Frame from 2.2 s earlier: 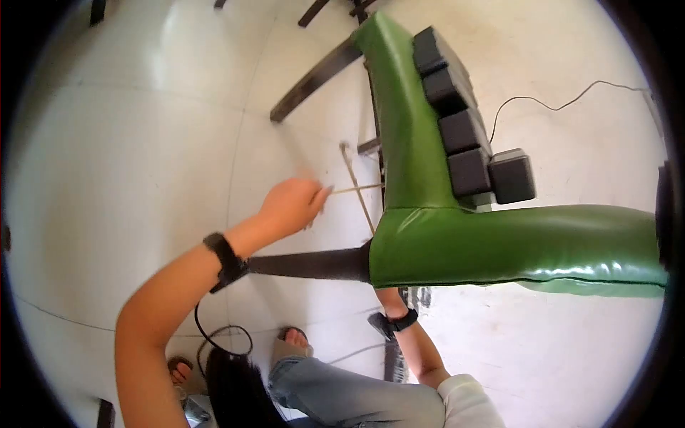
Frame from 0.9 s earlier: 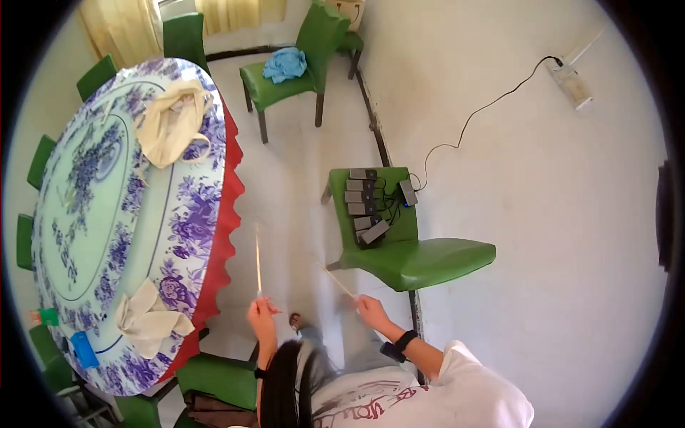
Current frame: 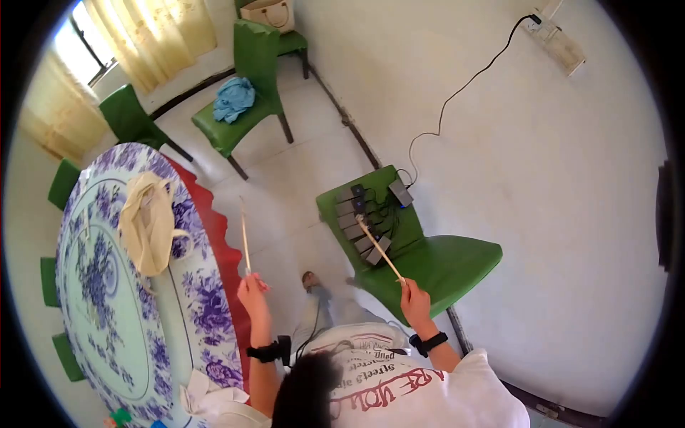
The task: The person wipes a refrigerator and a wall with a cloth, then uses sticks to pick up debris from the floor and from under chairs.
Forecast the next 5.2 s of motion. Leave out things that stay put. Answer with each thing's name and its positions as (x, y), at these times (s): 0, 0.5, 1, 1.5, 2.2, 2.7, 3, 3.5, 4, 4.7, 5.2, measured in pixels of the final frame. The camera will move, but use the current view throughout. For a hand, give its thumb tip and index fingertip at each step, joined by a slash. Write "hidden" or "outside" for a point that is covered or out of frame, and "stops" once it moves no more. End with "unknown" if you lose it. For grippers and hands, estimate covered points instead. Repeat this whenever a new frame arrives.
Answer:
thin wooden stick: (245, 235) (252, 172) (251, 151) (264, 160) (241, 158) (237, 152) (244, 148) (264, 145) (256, 143) (265, 139) (266, 106)
thin wooden stick: (380, 249) (423, 220) (437, 206) (371, 181) (271, 150) (276, 121) (272, 127) (266, 138) (283, 140) (287, 137) (289, 136)
left hand: (249, 274)/(259, 276) (250, 210)/(260, 212) (248, 184)/(257, 188) (252, 178)/(261, 184) (244, 167)/(247, 167) (241, 152)/(244, 153) (246, 150)/(249, 150) (265, 156)/(267, 159) (258, 149)/(262, 150) (265, 147)/(268, 150) (258, 160)/(262, 162)
right hand: (405, 284)/(403, 281) (429, 259)/(426, 258) (437, 244)/(434, 243) (383, 211)/(377, 215) (279, 153)/(279, 158) (278, 125)/(275, 127) (268, 128)/(266, 131) (273, 143)/(271, 147) (288, 146)/(286, 150) (280, 131)/(281, 132) (294, 139)/(295, 144)

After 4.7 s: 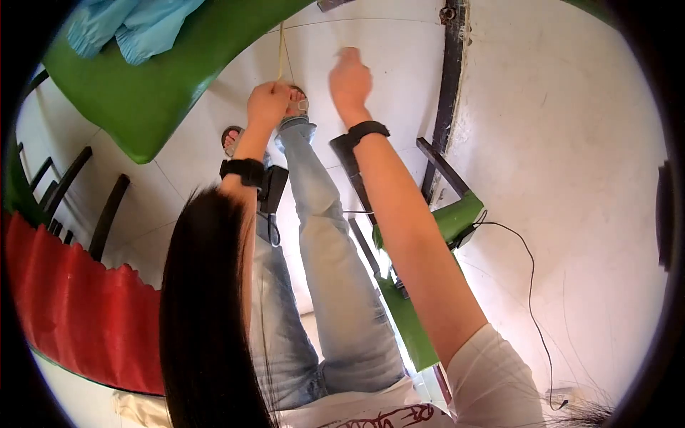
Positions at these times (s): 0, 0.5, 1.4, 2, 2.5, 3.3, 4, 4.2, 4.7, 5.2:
thin wooden stick: (280, 51) (373, 34) hidden hidden hidden hidden hidden hidden hidden hidden
thin wooden stick: (348, 61) (356, 59) (529, 252) hidden hidden hidden hidden hidden hidden hidden
left hand: (278, 87)/(286, 94) (255, 122)/(265, 127) unknown
right hand: (343, 59)/(343, 58) (371, 90)/(365, 98) (503, 279)/(493, 275) unknown

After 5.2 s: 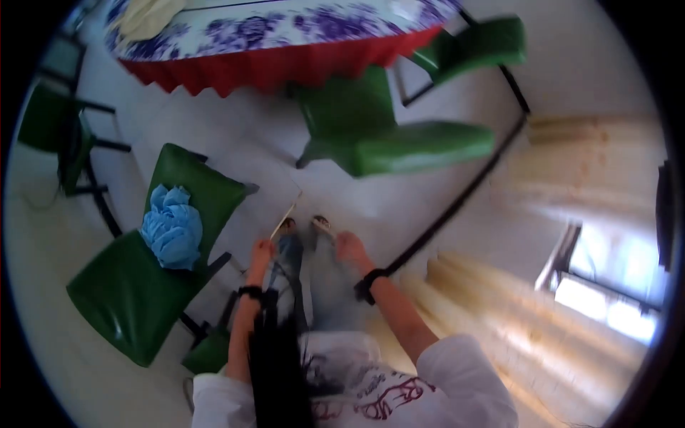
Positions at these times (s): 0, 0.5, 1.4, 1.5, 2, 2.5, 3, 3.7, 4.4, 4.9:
thin wooden stick: (286, 215) (253, 223) (228, 221) (226, 224) (241, 213) (218, 253) (220, 266) (228, 256) (229, 238) (273, 199)
thin wooden stick: (324, 228) (263, 208) (251, 201) (249, 198) (238, 217) (241, 208) (218, 249) (229, 252) (230, 250) (288, 192)
left hand: (268, 239)/(273, 248) (255, 243)/(259, 248) (237, 231)/(242, 235) (235, 229)/(240, 232) (250, 224)/(254, 230) (229, 252)/(234, 251) (232, 269)/(238, 268) (240, 261)/(245, 262) (242, 249)/(247, 253) (274, 215)/(276, 221)
right hand: (336, 241)/(335, 245) (280, 204)/(284, 204) (268, 204)/(273, 207) (264, 204)/(268, 209) (254, 220)/(257, 223) (248, 212)/(249, 216) (228, 251)/(232, 253) (241, 245)/(246, 246) (246, 242)/(251, 244) (305, 202)/(306, 206)

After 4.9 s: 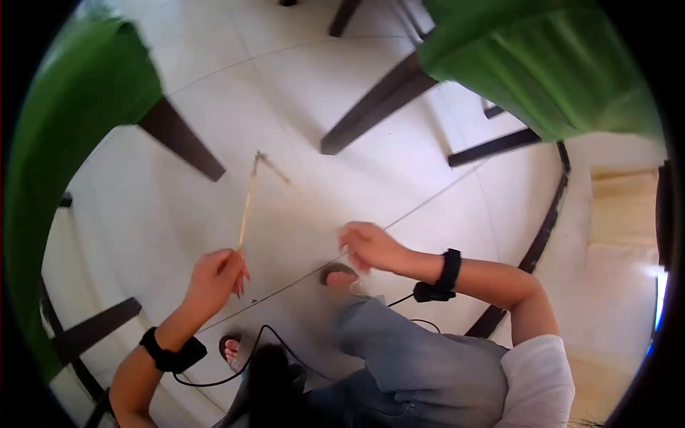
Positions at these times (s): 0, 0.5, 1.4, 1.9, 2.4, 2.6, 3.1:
thin wooden stick: (248, 201) (418, 76) (356, 126) (394, 193) (444, 145) (447, 163) (495, 124)
thin wooden stick: (300, 193) (520, 147) (398, 164) (500, 137) (460, 132) (441, 147) (538, 165)
left hand: (241, 255)/(242, 278) (399, 102)/(372, 128) (333, 169)/(309, 185) (359, 258)/(346, 272) (435, 186)/(413, 203) (421, 203)/(401, 218) (489, 142)/(475, 162)
right hand: (345, 234)/(345, 247) (517, 173)/(507, 175) (417, 204)/(411, 220) (493, 161)/(479, 161) (470, 179)/(453, 189) (462, 198)/(448, 208) (538, 189)/(525, 189)

